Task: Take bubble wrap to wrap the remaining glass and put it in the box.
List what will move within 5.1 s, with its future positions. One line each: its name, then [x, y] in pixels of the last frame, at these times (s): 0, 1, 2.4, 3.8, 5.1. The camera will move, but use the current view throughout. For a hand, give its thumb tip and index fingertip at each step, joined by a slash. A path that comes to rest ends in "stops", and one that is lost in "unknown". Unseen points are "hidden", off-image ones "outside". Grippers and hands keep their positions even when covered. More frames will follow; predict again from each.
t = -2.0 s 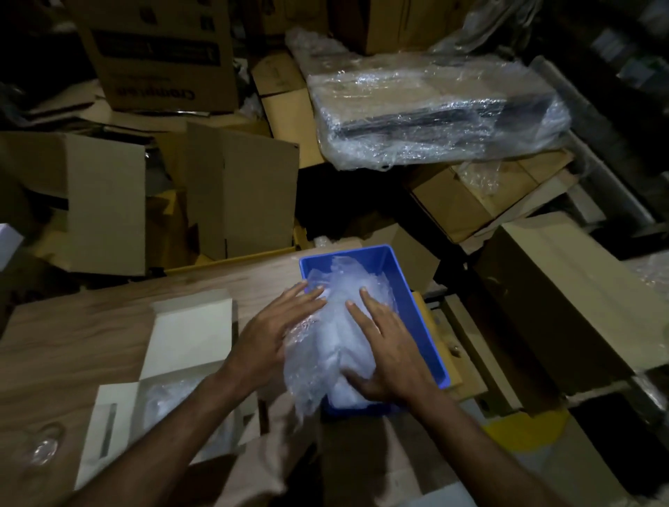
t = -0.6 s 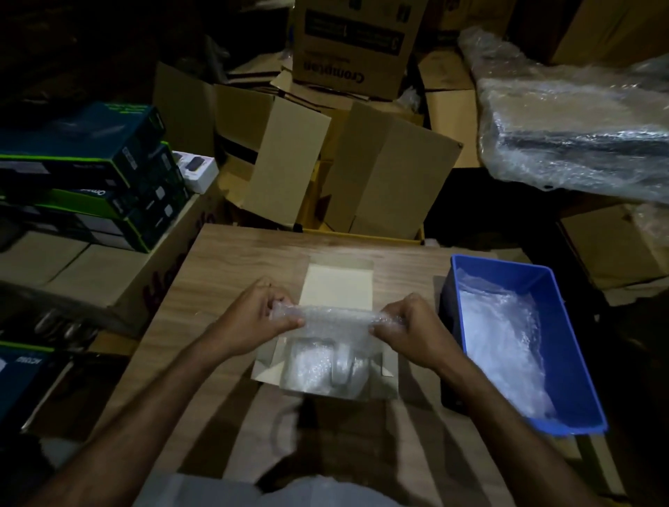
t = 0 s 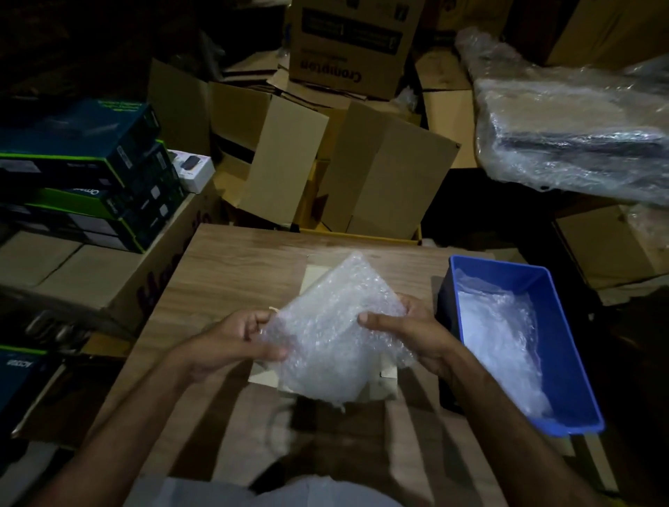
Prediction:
clear drinking glass: [208, 336] [208, 336] [208, 336] [213, 333] [310, 347]
bubble wrap sheet: [332, 329] [327, 340] [311, 357] [223, 316] [316, 345]
left hand: [286, 356]/[297, 330] [309, 342]/[305, 335] [282, 337]/[294, 333] [210, 349]/[201, 319] [311, 359]/[318, 320]
right hand: [365, 323]/[361, 303] [348, 345]/[352, 341] [337, 335]/[321, 348] [224, 315]/[216, 301] [319, 340]/[331, 340]

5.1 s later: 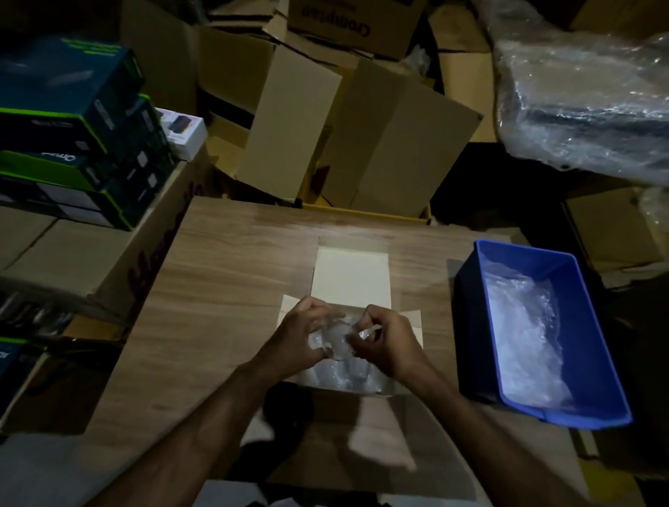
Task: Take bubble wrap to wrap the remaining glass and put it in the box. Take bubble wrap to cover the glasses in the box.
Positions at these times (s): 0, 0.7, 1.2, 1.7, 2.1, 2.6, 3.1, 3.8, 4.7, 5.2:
clear drinking glass: [334, 341] [336, 346] [336, 346] [340, 346] [359, 350] [359, 350] [359, 350] [359, 350] hidden hidden
bubble wrap sheet: [341, 339] [335, 354] [335, 357] [339, 356] [339, 355] [338, 354] [338, 354] [338, 354] hidden hidden
bubble wrap sheet: hidden hidden hidden [528, 332] [528, 332] [528, 332] [518, 332] [552, 341] [416, 330] [364, 339]
left hand: [338, 355]/[343, 312] [319, 374]/[333, 348] [326, 366]/[337, 337] [348, 365]/[341, 330] [398, 339]/[390, 305] [528, 338]/[506, 298] [508, 333]/[506, 297] [548, 357]/[540, 309] [369, 270]/[376, 290] [308, 291]/[314, 301]
right hand: [347, 335]/[360, 335] [362, 357]/[359, 341] [361, 358]/[362, 332] [363, 361]/[366, 324] [426, 340]/[431, 305] [528, 372]/[537, 330] [532, 358]/[519, 353] [599, 334]/[588, 325] [526, 294]/[453, 305] [428, 314]/[435, 337]

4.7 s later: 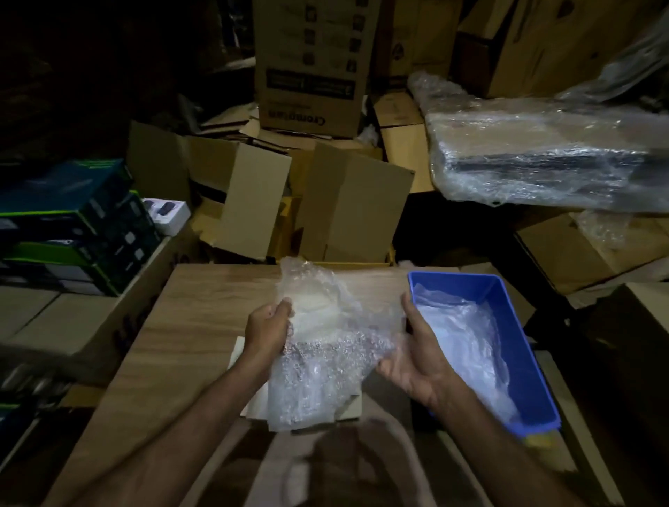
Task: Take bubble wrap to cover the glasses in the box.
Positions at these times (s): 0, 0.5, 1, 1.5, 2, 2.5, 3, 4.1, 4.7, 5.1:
bubble wrap sheet: [324, 345] [289, 361] [281, 351] [281, 360] [292, 349] [285, 366] [286, 384] [281, 385] [298, 371] [298, 372]
left hand: [287, 299]/[295, 316] [244, 324]/[249, 332] [234, 320]/[223, 296] [243, 362]/[231, 359] [274, 333]/[274, 320] [269, 386]/[274, 349] [258, 353]/[264, 351] [267, 374]/[271, 365] [292, 353]/[299, 354] [288, 367]/[301, 352]
right hand: [388, 300]/[350, 320] [334, 331]/[349, 352] [334, 334]/[358, 299] [328, 342]/[337, 341] [336, 306]/[301, 318] [297, 381]/[301, 340] [307, 359]/[305, 355] [302, 379]/[300, 373] [289, 393]/[295, 384] [297, 393]/[294, 393]

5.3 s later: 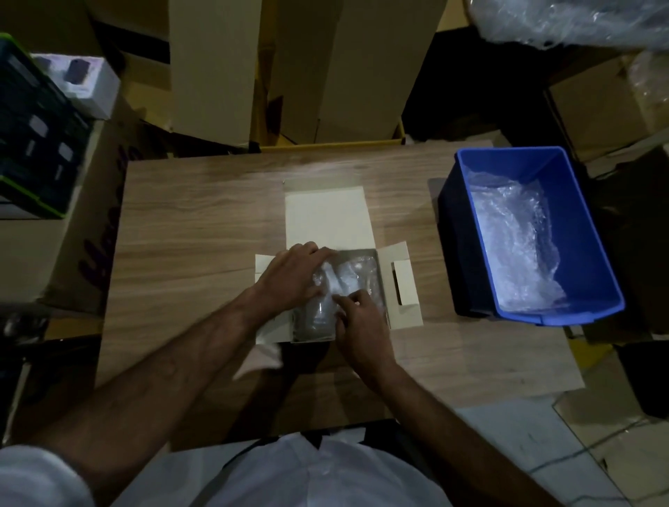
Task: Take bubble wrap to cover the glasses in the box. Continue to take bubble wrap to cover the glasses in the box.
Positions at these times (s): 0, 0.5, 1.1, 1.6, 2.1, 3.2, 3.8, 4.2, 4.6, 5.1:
bubble wrap sheet: [333, 286] [331, 289] [333, 291] [347, 293] [347, 293] [347, 293] [347, 293] hidden hidden hidden
bubble wrap sheet: [514, 244] [514, 244] [514, 244] [514, 244] [514, 244] [535, 246] [569, 253] [438, 250] [394, 268] [348, 296]
left hand: [323, 292]/[332, 255] [323, 298]/[334, 272] [316, 302]/[317, 278] [340, 290]/[343, 268] [470, 263]/[459, 241] [522, 268]/[519, 204] [588, 258]/[564, 219] [432, 206]/[445, 191] [338, 203]/[353, 228] [280, 260]/[298, 269]
right hand: [334, 314]/[333, 294] [322, 317]/[329, 290] [332, 317]/[327, 317] [369, 302]/[369, 266] [513, 266]/[522, 236] [582, 235]/[567, 221] [618, 193]/[615, 186] [525, 238]/[532, 229] [487, 187]/[446, 204] [394, 278]/[435, 215]

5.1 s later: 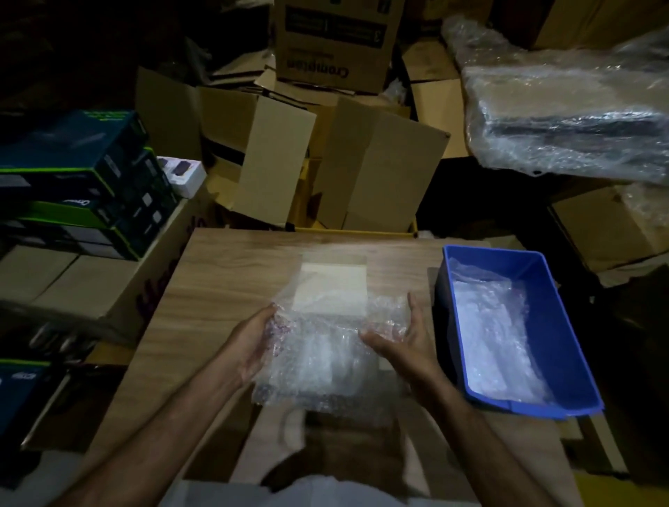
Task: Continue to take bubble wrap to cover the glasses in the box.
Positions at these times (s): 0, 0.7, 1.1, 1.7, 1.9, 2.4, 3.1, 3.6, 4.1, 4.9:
bubble wrap sheet: [329, 350] [323, 354] [335, 348] [318, 355] [316, 348] [322, 359] [320, 365] [338, 349] [357, 352] [354, 350]
left hand: [278, 308]/[292, 319] [287, 338]/[280, 335] [310, 355]/[321, 336] [301, 344]/[285, 284] [302, 353]/[304, 333] [298, 340]/[304, 337] [305, 361]/[314, 355] [336, 333]/[338, 327] [354, 340]/[363, 332] [352, 345]/[347, 332]
right hand: [360, 333]/[406, 290] [374, 332]/[380, 332] [353, 303]/[360, 303] [337, 343]/[363, 293] [333, 362]/[334, 330] [349, 344]/[339, 339] [343, 361]/[337, 362] [349, 367]/[348, 355] [349, 387]/[350, 366] [344, 383]/[349, 362]

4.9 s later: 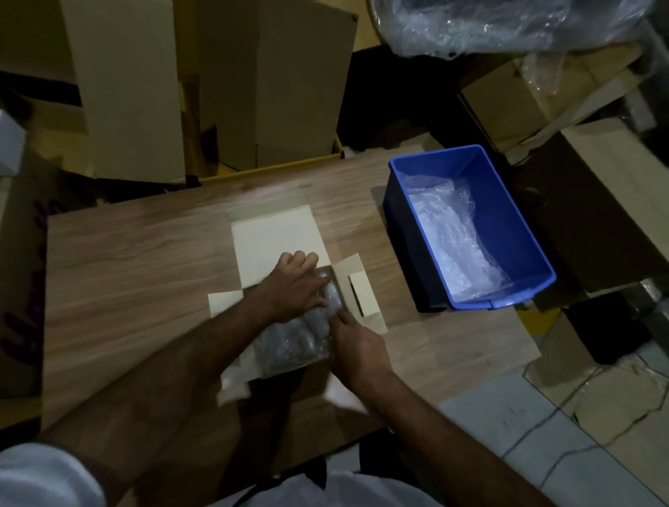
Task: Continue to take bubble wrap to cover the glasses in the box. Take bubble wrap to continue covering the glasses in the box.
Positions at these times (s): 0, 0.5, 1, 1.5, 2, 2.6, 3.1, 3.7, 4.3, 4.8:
bubble wrap sheet: [452, 238] [452, 238] [452, 238] [460, 233] [486, 238] [467, 233] [496, 240] [363, 267] [309, 329] [301, 350]
left hand: [328, 302]/[315, 288] [390, 276]/[378, 252] [442, 258]/[427, 233] [453, 259]/[440, 216] [470, 234]/[464, 212] [438, 232]/[460, 202] [489, 217]/[508, 186] [283, 243]/[293, 234] [228, 327]/[202, 292] [268, 406]/[258, 385]
right hand: [332, 342]/[329, 319] [423, 271]/[424, 239] [471, 287]/[448, 260] [473, 245]/[459, 239] [507, 226]/[500, 212] [496, 255]/[488, 212] [507, 236]/[498, 209] [429, 195]/[391, 203] [356, 316]/[346, 267] [346, 289]/[358, 289]

